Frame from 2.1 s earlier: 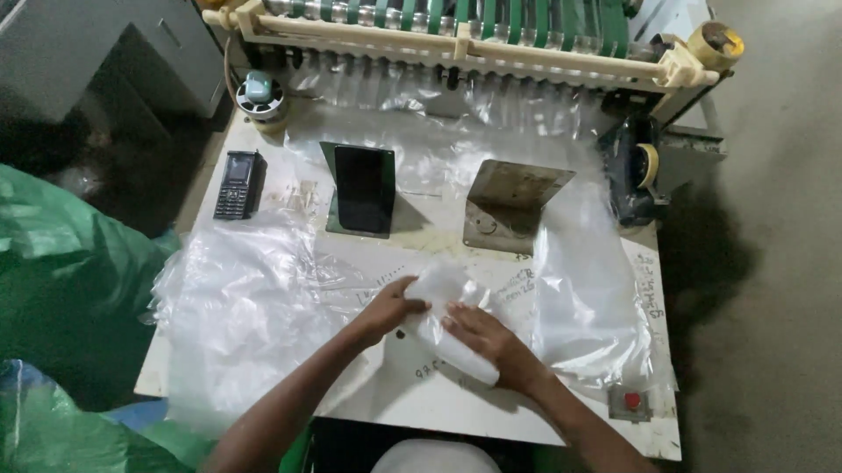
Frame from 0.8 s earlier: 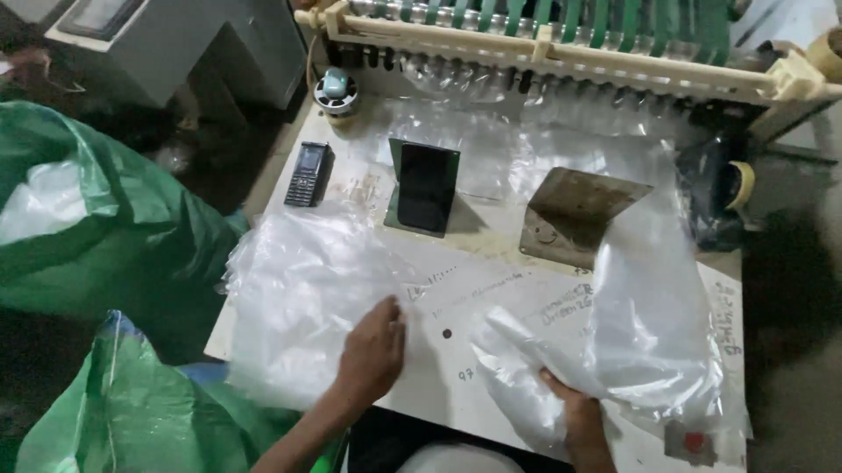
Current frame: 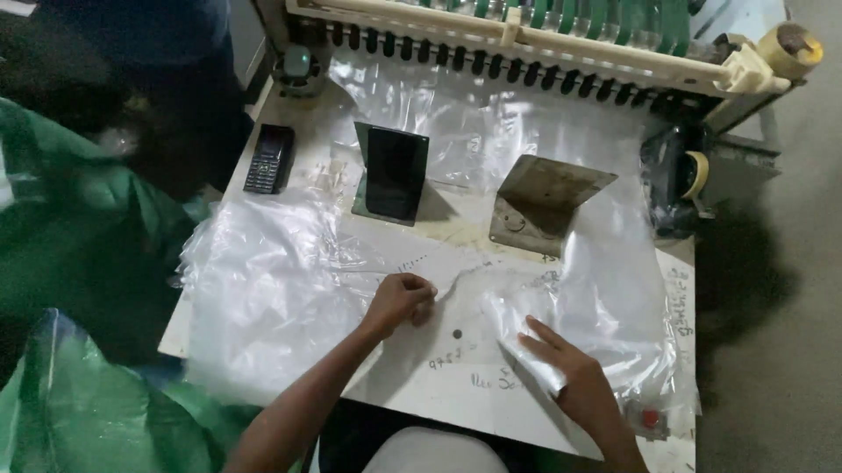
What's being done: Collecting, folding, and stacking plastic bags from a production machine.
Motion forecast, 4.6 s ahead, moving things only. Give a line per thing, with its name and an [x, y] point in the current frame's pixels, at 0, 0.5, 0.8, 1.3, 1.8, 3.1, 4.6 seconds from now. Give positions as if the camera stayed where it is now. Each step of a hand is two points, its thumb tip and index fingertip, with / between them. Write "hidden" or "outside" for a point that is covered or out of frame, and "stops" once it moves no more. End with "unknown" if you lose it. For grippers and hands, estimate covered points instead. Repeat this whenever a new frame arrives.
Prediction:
stack of clear plastic bags: [526, 335] [513, 336] [519, 344] [510, 291] [467, 306] [472, 290] [471, 301]
stack of clear plastic bags: [616, 296] [616, 296] [616, 296] [616, 296] [616, 296] [616, 296] [461, 461]
single clear plastic bag: [467, 300] [486, 313] [505, 320] [507, 291] [474, 310] [476, 295] [469, 297]
left hand: [432, 295]/[434, 297] [451, 328]/[457, 318] [465, 305]/[481, 287] [522, 374]/[522, 373] [457, 295]/[466, 265] [441, 296]/[437, 265] [470, 410]/[488, 436]
right hand: [566, 383]/[528, 332] [515, 354]/[507, 339] [532, 356]/[515, 321] [543, 307]/[515, 319] [497, 271]/[468, 263] [679, 248]/[678, 262] outside/[485, 454]

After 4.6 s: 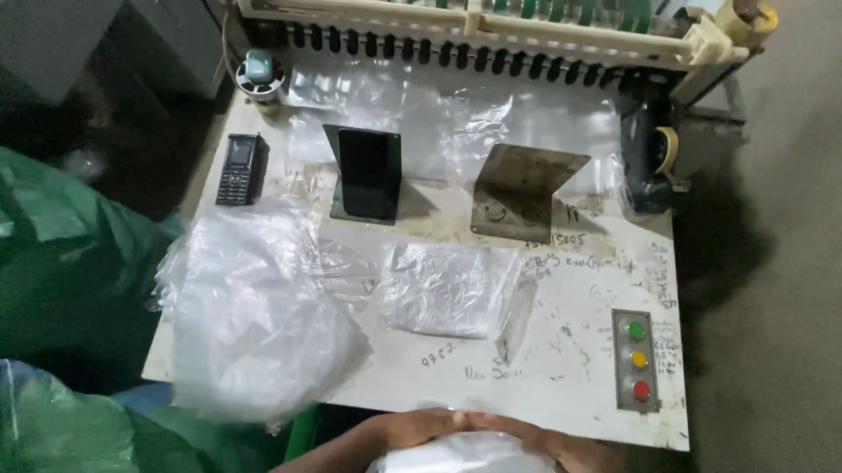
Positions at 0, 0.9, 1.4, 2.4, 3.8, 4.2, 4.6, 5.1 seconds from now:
stack of clear plastic bags: [447, 289] [447, 289] [446, 307] [479, 365] [465, 361] [499, 344] [505, 329] [475, 299]
stack of clear plastic bags: [460, 455] [458, 295] [460, 295] [495, 338] [471, 341] [495, 335] [497, 329] [470, 298]
single clear plastic bag: hidden hidden hidden [272, 295] [437, 327] [480, 315] [482, 301] [473, 302]
left hand: [463, 404]/[484, 427] [438, 287]/[433, 252] [432, 281]/[405, 244] [305, 321]/[301, 318] [436, 329]/[442, 326] [456, 310]/[462, 280] [497, 317]/[497, 314] [539, 339]/[533, 343]
right hand: [491, 464]/[485, 443] [386, 307]/[383, 266] [483, 283]/[512, 268] [502, 360]/[508, 318] [497, 357]/[499, 340] [513, 366]/[512, 331] [511, 347]/[517, 316] [534, 318]/[534, 323]

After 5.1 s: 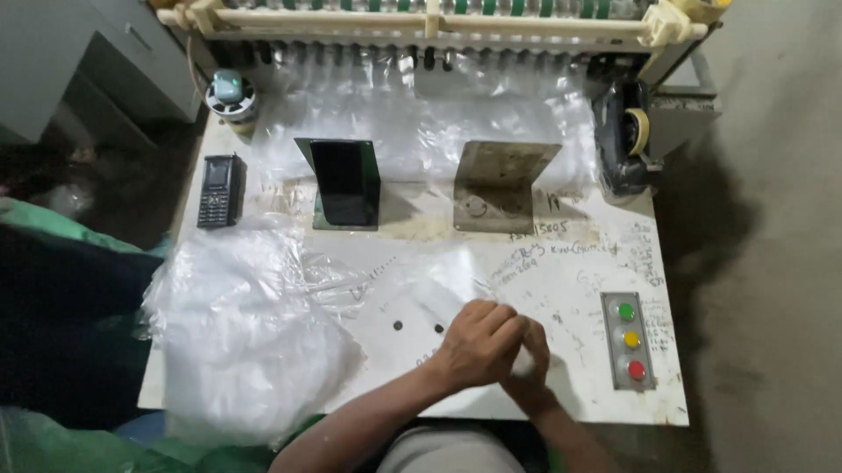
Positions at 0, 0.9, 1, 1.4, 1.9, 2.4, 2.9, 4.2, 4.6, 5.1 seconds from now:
stack of clear plastic bags: [458, 296] [448, 294] [468, 301] [467, 291] [465, 336] [466, 374] [459, 377] [492, 299] [462, 333] [503, 369]
stack of clear plastic bags: [458, 296] [448, 294] [468, 301] [467, 291] [465, 336] [466, 374] [459, 377] [492, 299] [462, 333] [503, 369]
single clear plastic bag: [458, 300] [464, 295] [481, 303] [473, 291] [462, 346] [467, 377] [459, 377] [492, 299] [462, 333] [503, 369]
left hand: [522, 330]/[518, 334] [456, 324]/[464, 296] [453, 304]/[459, 275] [455, 298]/[456, 267] [457, 311]/[451, 280] [456, 326]/[456, 311] [456, 333]/[446, 334] [483, 313]/[484, 308] [443, 280]/[441, 285] [486, 331]/[479, 305]
right hand: [521, 310]/[521, 315] [480, 281]/[465, 274] [408, 300]/[397, 275] [464, 281]/[484, 242] [484, 297]/[486, 284] [473, 330]/[477, 316] [497, 331]/[487, 334] [497, 306]/[498, 287] [462, 301]/[470, 270] [509, 369]/[517, 352]

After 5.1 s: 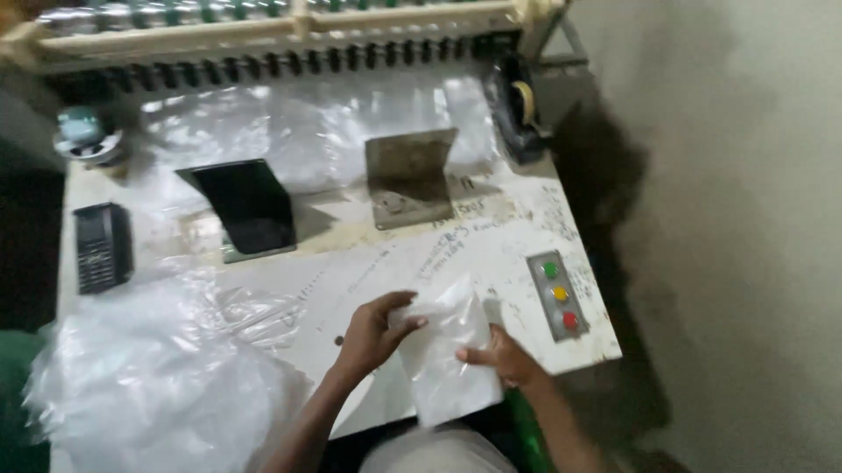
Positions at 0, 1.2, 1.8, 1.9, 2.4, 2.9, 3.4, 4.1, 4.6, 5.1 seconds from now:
stack of clear plastic bags: [237, 142] [237, 142] [221, 158] [222, 149] [210, 136] [189, 230] [388, 340] [392, 313] [364, 300] [393, 317]
stack of clear plastic bags: [414, 118] [414, 118] [409, 113] [402, 111] [412, 115] [484, 215] [499, 241] stops
left hand: [424, 320]/[413, 296] [230, 260]/[232, 250] [94, 181]/[177, 214] [100, 172]/[174, 197] [182, 151]/[166, 172] [206, 278]/[199, 279] [326, 311]/[339, 306] [335, 355]/[354, 344] [304, 291]/[293, 280] [355, 324]/[349, 314]
right hand: [456, 350]/[462, 331] [439, 263]/[445, 244] [480, 108]/[484, 132] [468, 96]/[478, 121] [445, 136]/[457, 128] [513, 292]/[490, 251] [435, 284]/[427, 282] [449, 354]/[454, 305] [383, 346]/[366, 295] [405, 346]/[397, 328]

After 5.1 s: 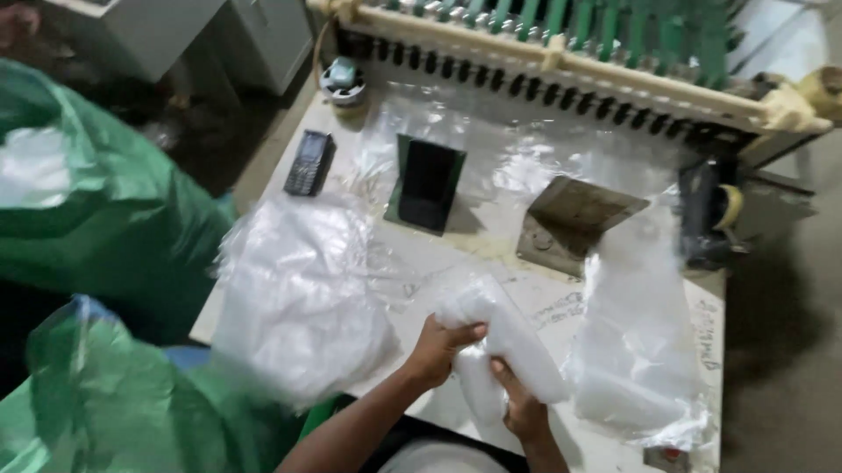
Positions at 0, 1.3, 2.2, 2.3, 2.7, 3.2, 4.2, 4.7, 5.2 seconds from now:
stack of clear plastic bags: [497, 344] [561, 377] [553, 361] [592, 372] [541, 385] [572, 361] [528, 285] [524, 264] [470, 309]
single clear plastic bag: hidden [499, 338] [514, 335] [535, 333] [512, 361] [541, 328] [529, 293] [522, 276] [482, 316]
left hand: [482, 332]/[477, 320] [458, 301]/[484, 325] [470, 330]/[473, 330] [470, 323]/[476, 308] [500, 339]/[493, 335] [522, 317]/[528, 289] [537, 391]/[533, 395] [524, 400]/[530, 399] [480, 307]/[487, 277]
right hand: [497, 376]/[496, 356] [573, 421]/[569, 382] [540, 359]/[543, 352] [579, 359]/[581, 354] [540, 371]/[529, 370] [574, 398]/[555, 353] [555, 312]/[546, 306] [543, 294]/[501, 325] [532, 305]/[525, 295]

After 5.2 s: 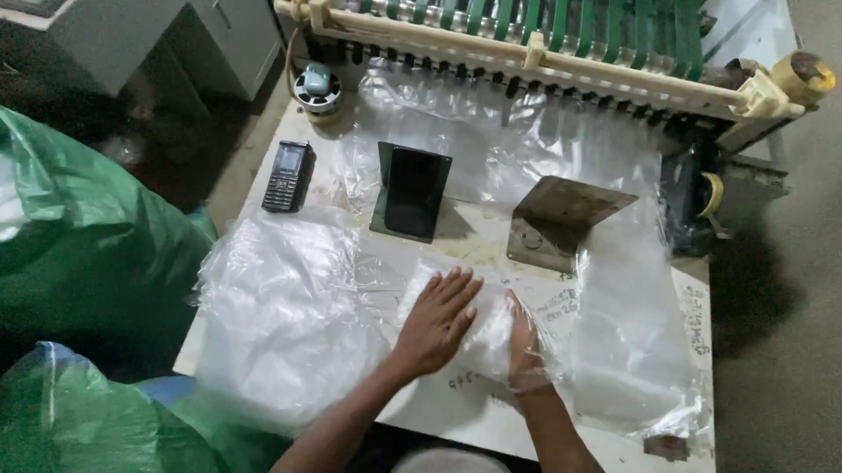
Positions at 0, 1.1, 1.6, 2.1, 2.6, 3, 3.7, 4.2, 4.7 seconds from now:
stack of clear plastic bags: [467, 319] [509, 311] [510, 323] [510, 323] [510, 323] [510, 323] [510, 323] [496, 341] [488, 391]
stack of clear plastic bags: [634, 328] [634, 328] [617, 355] [521, 468] [485, 470] [503, 343] [490, 309] [490, 324] [506, 358]
single clear plastic bag: [480, 326] [516, 313] [509, 323] [509, 323] [509, 323] [509, 323] hidden hidden hidden
left hand: [478, 317]/[482, 285] [458, 310]/[452, 278] [571, 369]/[559, 303] [507, 465]/[523, 468] [453, 396]/[500, 438] [461, 335]/[465, 313] [473, 321]/[470, 282] [461, 315]/[438, 275] [363, 347]/[356, 335]
right hand: [526, 305]/[517, 295] [699, 281]/[696, 281] [656, 393]/[626, 369] outside/[508, 438] [519, 465]/[497, 433] [527, 369]/[525, 332] [440, 317]/[445, 276] [505, 323]/[500, 309] [528, 408]/[517, 370]

